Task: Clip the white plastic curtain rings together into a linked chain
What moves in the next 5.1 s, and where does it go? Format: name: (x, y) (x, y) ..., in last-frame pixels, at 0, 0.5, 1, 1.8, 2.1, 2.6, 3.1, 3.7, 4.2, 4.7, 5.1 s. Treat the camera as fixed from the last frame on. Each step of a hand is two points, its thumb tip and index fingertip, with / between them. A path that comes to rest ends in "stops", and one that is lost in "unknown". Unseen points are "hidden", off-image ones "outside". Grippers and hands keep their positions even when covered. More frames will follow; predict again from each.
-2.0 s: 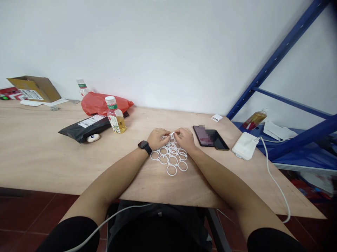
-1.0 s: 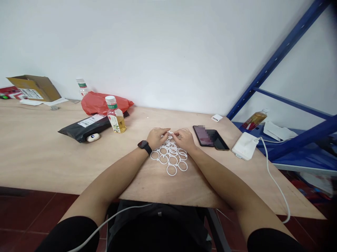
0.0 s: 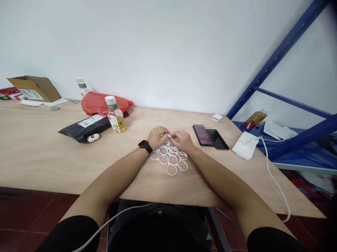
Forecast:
white plastic curtain ring: (170, 136) (179, 127) (179, 129) (179, 129) (179, 129) (179, 129) hidden hidden hidden hidden hidden
white plastic curtain ring: hidden hidden (169, 138) (170, 136) (171, 137) (173, 138) (178, 129) (180, 124) stops
left hand: (166, 134)/(170, 135) (165, 133)/(167, 132) (166, 136)/(170, 136) (168, 134)/(170, 135) (170, 136)/(171, 137) (171, 137)/(171, 139) (164, 131)/(165, 132) (164, 136)/(166, 136) (170, 135)/(170, 134) (170, 137)/(170, 135) (171, 139)/(172, 138)
right hand: (170, 137)/(171, 138) (179, 130)/(179, 130) (173, 138)/(169, 137) (172, 136)/(171, 136) (174, 138)/(173, 138) (176, 136)/(173, 138) (178, 131)/(175, 127) (173, 136)/(170, 134) (172, 136)/(169, 135) (172, 137)/(169, 135) (175, 139)/(173, 139)

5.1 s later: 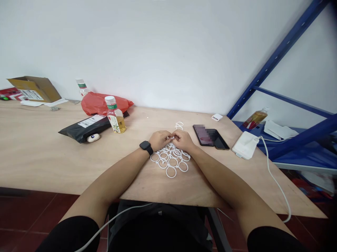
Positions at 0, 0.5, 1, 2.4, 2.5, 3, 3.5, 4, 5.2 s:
white plastic curtain ring: (173, 138) (172, 132) (177, 131) hidden hidden hidden hidden hidden hidden
right hand: (175, 139)/(173, 139) (178, 132)/(174, 130) (180, 132)/(175, 127) (174, 135)/(171, 133) (173, 135)/(171, 133) (176, 136)/(172, 137) (179, 131)/(173, 125) (173, 140)/(167, 140) (172, 137)/(169, 133)

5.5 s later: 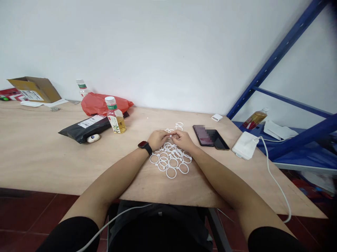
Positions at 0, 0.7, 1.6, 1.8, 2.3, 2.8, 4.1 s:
white plastic curtain ring: (171, 137) (173, 137) (178, 133) hidden hidden hidden hidden
white plastic curtain ring: hidden hidden hidden (175, 138) (172, 134) (170, 134) (174, 127)
left hand: (169, 136)/(171, 137) (172, 139)/(173, 139) (173, 139)/(173, 138) (173, 139)/(174, 140) (170, 135)/(172, 134) (169, 135)/(169, 135) (164, 131)/(166, 130)
right hand: (172, 137)/(170, 134) (175, 138)/(173, 138) (180, 127)/(180, 124) (175, 127)/(177, 125) (172, 131)/(173, 127) (169, 135)/(170, 133) (177, 131)/(175, 125)

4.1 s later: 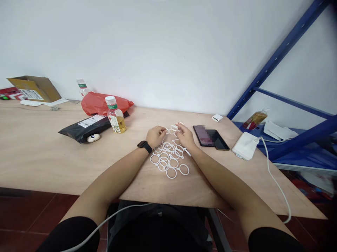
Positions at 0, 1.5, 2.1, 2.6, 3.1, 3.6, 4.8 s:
white plastic curtain ring: hidden (171, 136) (171, 136) (172, 132) (162, 127) stops
left hand: (165, 131)/(166, 131) (169, 132)/(169, 134) (170, 134)/(169, 135) (171, 133)/(169, 134) (167, 133)/(166, 129) (169, 135)/(172, 134) (168, 144)/(172, 144)
right hand: (177, 131)/(175, 125) (174, 134)/(171, 137) (175, 135)/(171, 137) (176, 132)/(172, 131) (178, 140)/(173, 139) (174, 136)/(171, 136) (176, 132)/(175, 132)

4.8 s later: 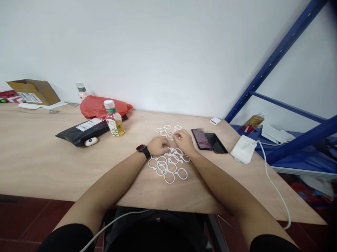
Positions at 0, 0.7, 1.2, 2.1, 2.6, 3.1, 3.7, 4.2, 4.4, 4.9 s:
white plastic curtain ring: (169, 149) (168, 141) (170, 141) (170, 131) hidden hidden hidden hidden hidden hidden
white plastic curtain ring: hidden hidden hidden hidden (167, 149) (167, 140) (171, 141) (172, 140) (170, 136) hidden
left hand: (166, 148)/(170, 147) (167, 139)/(168, 138) (169, 139)/(169, 139) (166, 136)/(166, 133) (165, 150)/(169, 149) (166, 139)/(169, 136) (169, 141)/(173, 139) (171, 142)/(172, 142) (167, 137)/(167, 136) (164, 135)/(165, 135)
right hand: (174, 135)/(173, 135) (171, 139)/(168, 140) (172, 139)/(171, 142) (174, 135)/(172, 131) (173, 137)/(170, 136) (170, 139)/(167, 139) (172, 142)/(170, 142) (175, 141)/(171, 142) (174, 139)/(170, 133) (171, 146)/(169, 146)

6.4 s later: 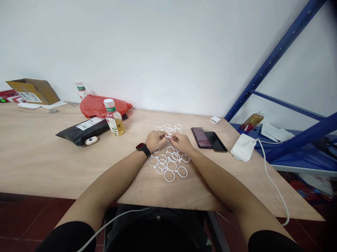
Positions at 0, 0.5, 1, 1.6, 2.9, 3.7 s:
white plastic curtain ring: (168, 138) (170, 131) (170, 121) stops
white plastic curtain ring: hidden hidden (166, 145) (169, 139) (163, 132) hidden
white plastic curtain ring: hidden hidden hidden (169, 151) (169, 151) (170, 138)
left hand: (166, 137)/(168, 138) (164, 135)/(168, 129) (162, 135)/(165, 133) (167, 137)/(169, 136) (164, 134)/(164, 131) (166, 137)/(170, 134)
right hand: (169, 139)/(170, 139) (171, 135)/(171, 136) (165, 145)/(162, 143) (171, 136)/(171, 136) (173, 141)/(167, 140) (172, 136)/(170, 135)

